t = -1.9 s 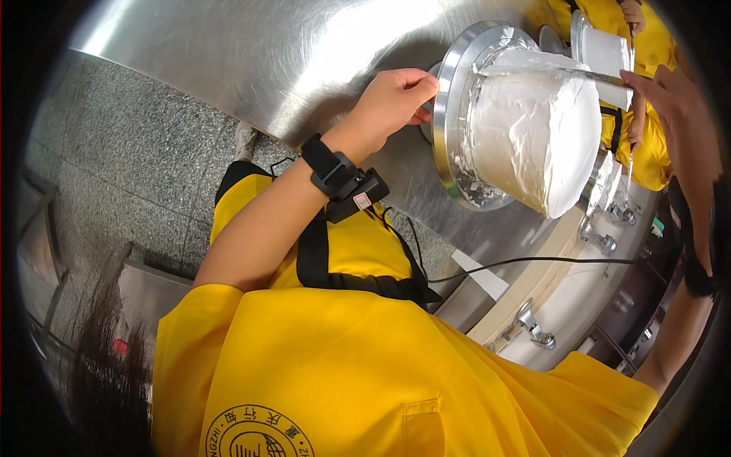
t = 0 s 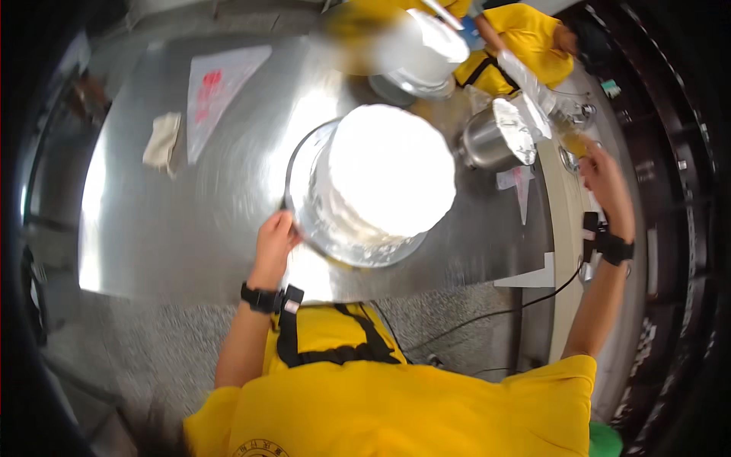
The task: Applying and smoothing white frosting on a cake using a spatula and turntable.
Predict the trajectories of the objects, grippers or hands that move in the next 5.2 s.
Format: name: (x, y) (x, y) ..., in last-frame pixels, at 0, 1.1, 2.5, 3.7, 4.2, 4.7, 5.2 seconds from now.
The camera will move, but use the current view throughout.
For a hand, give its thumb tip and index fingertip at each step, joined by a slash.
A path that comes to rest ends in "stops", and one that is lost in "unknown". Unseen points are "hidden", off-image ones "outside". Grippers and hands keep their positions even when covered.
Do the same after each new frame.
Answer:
metal frosting spatula: (556, 117) (516, 147) (526, 141) (516, 146) (526, 138) (526, 152) (526, 144)
left hand: (289, 212)/(298, 216) (264, 236)/(267, 228) (259, 244)/(262, 233) (269, 257)/(261, 239) (279, 251)/(271, 235) (265, 240)/(264, 227) (263, 237)/(264, 227)
right hand: (583, 162)/(581, 138) (527, 140)/(527, 138) (540, 147)/(536, 144) (529, 154)/(527, 152) (540, 145)/(537, 146) (540, 159)/(537, 157) (540, 149)/(538, 151)

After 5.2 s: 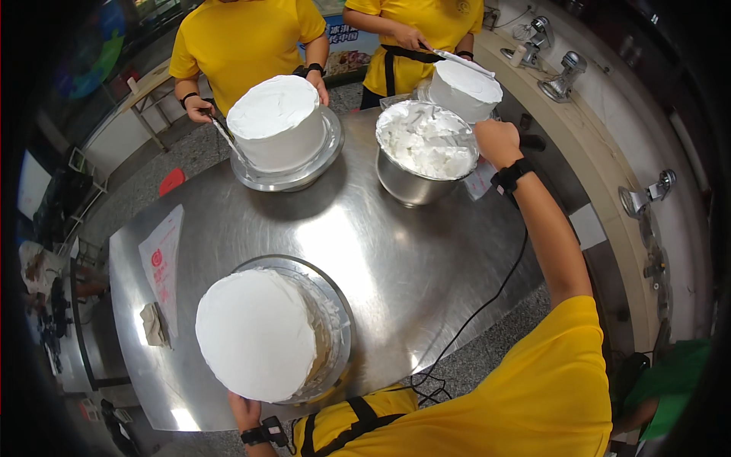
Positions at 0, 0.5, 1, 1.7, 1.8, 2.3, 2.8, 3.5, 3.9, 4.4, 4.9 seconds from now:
metal frosting spatula: (464, 139) (455, 149) (446, 142) (450, 147) (449, 145) (490, 150) (481, 156) (474, 204) (289, 419) (276, 400) (280, 386)
left hand: (241, 381)/(242, 371) (247, 390)/(243, 378) (243, 386)/(243, 376) (248, 388)/(245, 378) (249, 389)/(244, 379) (234, 380)/(241, 372) (238, 378)/(245, 377) (246, 373)/(254, 370) (262, 373)/(270, 371) (263, 373)/(268, 372) (269, 377)/(277, 376)
right hand: (484, 135)/(484, 138) (478, 138)/(477, 134) (472, 135)/(462, 128) (471, 145)/(469, 142) (473, 145)/(469, 142) (510, 163)/(505, 163) (507, 179)/(501, 161) (513, 286)/(499, 253) outside/(321, 436) (299, 429)/(292, 420) (299, 417)/(301, 414)

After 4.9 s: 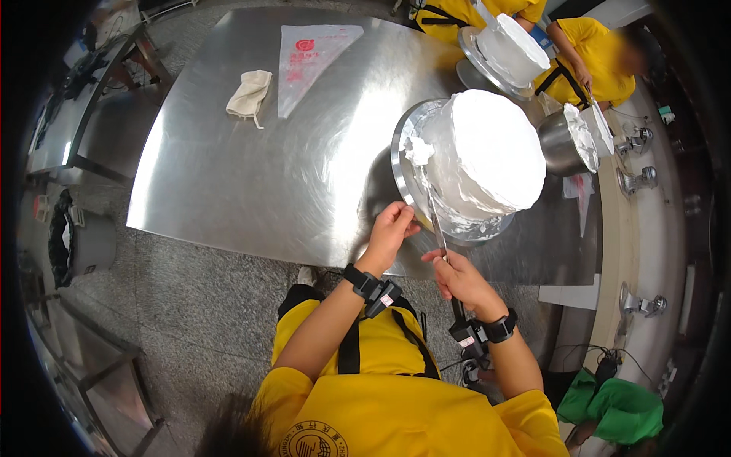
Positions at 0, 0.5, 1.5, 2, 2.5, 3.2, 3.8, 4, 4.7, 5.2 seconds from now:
metal frosting spatula: (435, 217) (441, 233) (453, 247) (466, 260) (471, 254) (456, 253) (456, 248) (460, 243) (459, 245) (475, 254)
left hand: (410, 207)/(415, 211) (413, 209)/(417, 213) (408, 199)/(412, 205) (405, 197)/(409, 203) (399, 189)/(403, 194) (390, 184)/(394, 187) stops
right hand: (436, 259)/(425, 262) (442, 280)/(428, 286) (459, 298)/(449, 303) (475, 312)/(466, 320) (484, 296)/(479, 308) (486, 291)/(476, 297) (477, 269)/(480, 288) (480, 268)/(485, 287) (479, 266)/(486, 286) (500, 279)/(508, 300)

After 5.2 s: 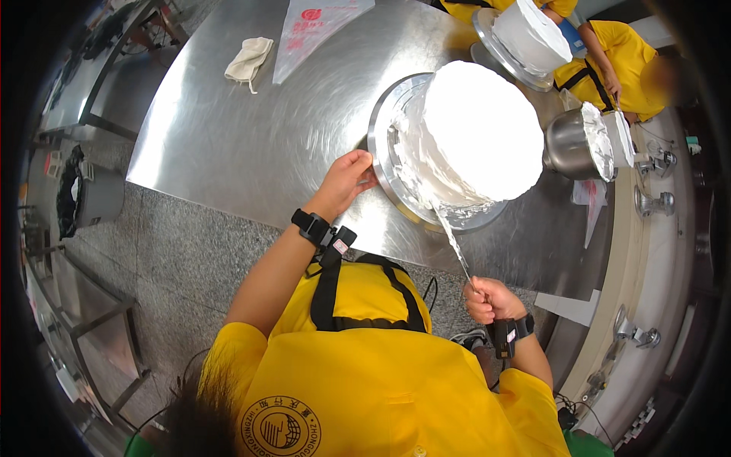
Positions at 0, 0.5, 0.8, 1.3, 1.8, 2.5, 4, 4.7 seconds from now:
metal frosting spatula: (453, 243) (444, 236) (453, 228) (478, 247) (479, 237) (511, 139) (443, 150) (433, 78)
left hand: (369, 155)/(374, 160) (369, 154)/(375, 157) (369, 154)/(375, 158) (369, 152)/(376, 157) (370, 146)/(374, 152) (372, 142)/(382, 146) (382, 149)/(391, 154) (383, 154)/(393, 160)
right hand: (476, 275)/(482, 299) (466, 272)/(468, 290) (474, 264)/(484, 272) (501, 284)/(509, 292) (507, 272)/(516, 279) (592, 176)/(587, 158) (508, 139)/(471, 134) (484, 50)/(462, 49)

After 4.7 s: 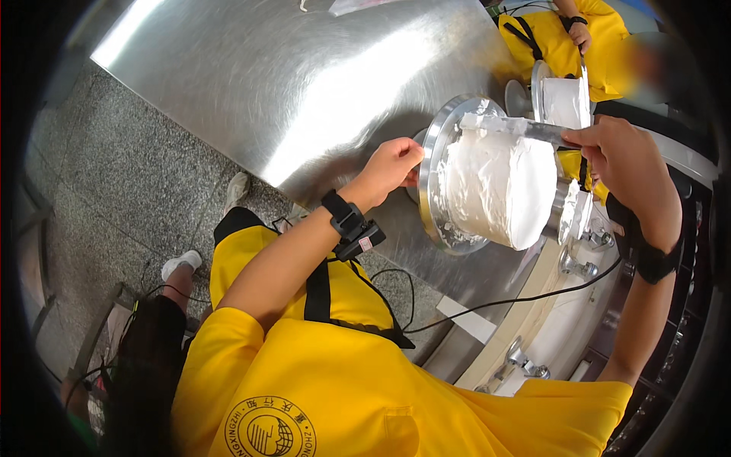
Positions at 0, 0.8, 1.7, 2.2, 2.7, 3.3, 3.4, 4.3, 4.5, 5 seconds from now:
metal frosting spatula: (535, 130) (541, 126) (528, 135) (516, 137) (519, 150) (524, 155) (524, 144) (529, 157) (518, 190) (523, 145)
left hand: (423, 149)/(426, 158) (424, 157)/(424, 166) (415, 178)/(417, 178) (417, 174)/(420, 174) (415, 167)/(419, 167) (419, 157)/(422, 154) (419, 160)/(422, 156) (421, 153)/(426, 160) stops
right hand: (590, 149)/(574, 133) (589, 133)/(574, 123) (585, 139)/(573, 132) (581, 142)/(571, 135) (584, 164)/(569, 151) (582, 171)/(571, 157) (578, 160)/(566, 146) (583, 174)/(573, 162) (576, 200)/(564, 187) (589, 153)/(570, 142)

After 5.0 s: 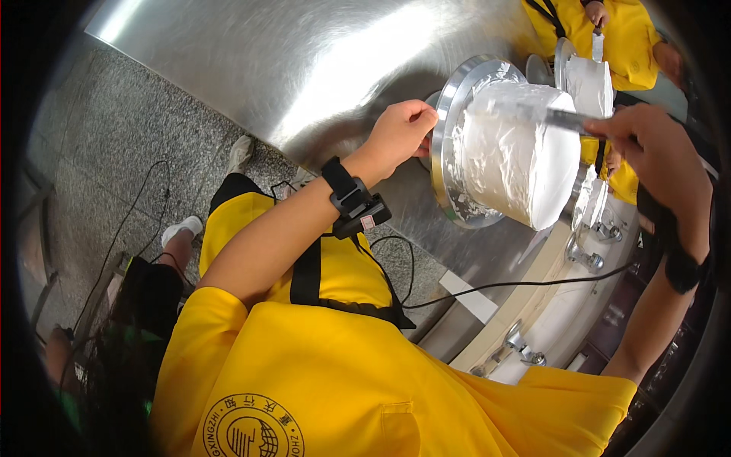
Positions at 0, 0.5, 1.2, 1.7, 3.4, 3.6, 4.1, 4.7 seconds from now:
metal frosting spatula: (553, 117) (550, 123) (553, 141) (559, 116) (555, 150) (551, 145) (550, 138) (551, 117)
white frosted cake: (521, 154) (519, 153) (522, 156) (525, 158) (526, 163) (525, 161) (525, 161) (531, 166)
left hand: (436, 114)/(441, 123) (435, 111)/(440, 121) (441, 104)/(446, 116) (444, 102)/(449, 112) (447, 104)/(449, 108) (449, 104)/(450, 111) (451, 98)/(454, 103) (454, 97)/(458, 104)
right hand: (623, 136)/(604, 121) (621, 149)/(603, 129) (615, 169)/(602, 152) (623, 143)/(613, 132) (623, 186)/(609, 168) (626, 190)/(614, 173) (624, 186)/(613, 170) (625, 161)/(614, 147)

